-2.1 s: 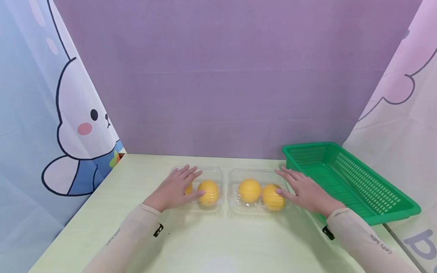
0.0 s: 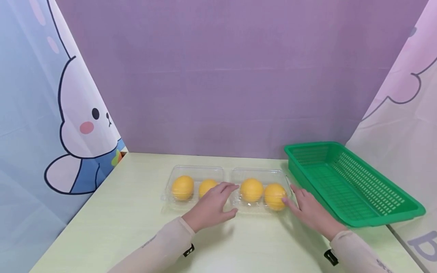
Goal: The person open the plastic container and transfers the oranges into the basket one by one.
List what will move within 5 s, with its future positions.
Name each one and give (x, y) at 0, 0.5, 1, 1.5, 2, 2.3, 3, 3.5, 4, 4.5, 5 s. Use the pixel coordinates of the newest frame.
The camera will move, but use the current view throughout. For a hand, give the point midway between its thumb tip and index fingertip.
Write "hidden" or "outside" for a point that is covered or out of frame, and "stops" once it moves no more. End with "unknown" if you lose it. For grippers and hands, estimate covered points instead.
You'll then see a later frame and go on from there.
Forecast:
left hand: (236, 198) (244, 199) stops
right hand: (287, 192) (287, 198) (288, 202) (288, 200) (289, 199) (289, 200) (289, 202) (289, 204) (289, 202) (292, 203) (293, 200)

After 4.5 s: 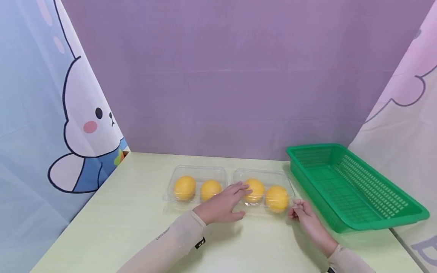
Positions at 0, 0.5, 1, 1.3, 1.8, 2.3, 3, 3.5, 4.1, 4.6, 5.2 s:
left hand: (247, 202) (247, 202) (247, 201) (247, 200) (240, 196) (236, 198) (227, 195) (223, 193) (237, 196) (236, 197) (235, 200)

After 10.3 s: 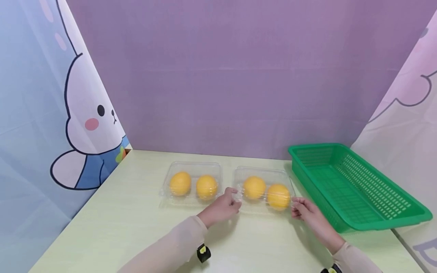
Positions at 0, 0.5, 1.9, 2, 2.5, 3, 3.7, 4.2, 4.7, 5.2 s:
left hand: (238, 197) (234, 196) (239, 176) (240, 171) (241, 156) (240, 147) (240, 149) (239, 150) (238, 153) (237, 159)

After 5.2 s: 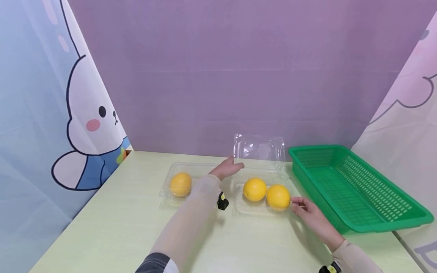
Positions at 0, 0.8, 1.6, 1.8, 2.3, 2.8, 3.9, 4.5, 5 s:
left hand: (238, 160) (238, 176) (234, 188) (234, 189) (233, 189) (238, 183) (238, 191) (233, 194) (234, 194)

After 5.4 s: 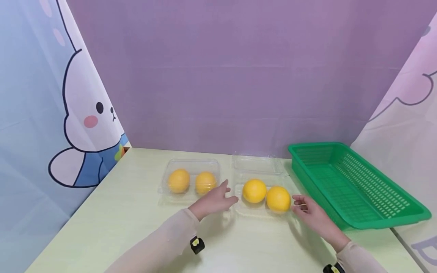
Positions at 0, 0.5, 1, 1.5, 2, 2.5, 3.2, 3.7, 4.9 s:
right hand: (291, 201) (291, 202) (291, 202) (292, 201) (287, 196) (279, 193) (273, 195) (269, 196) (270, 191)

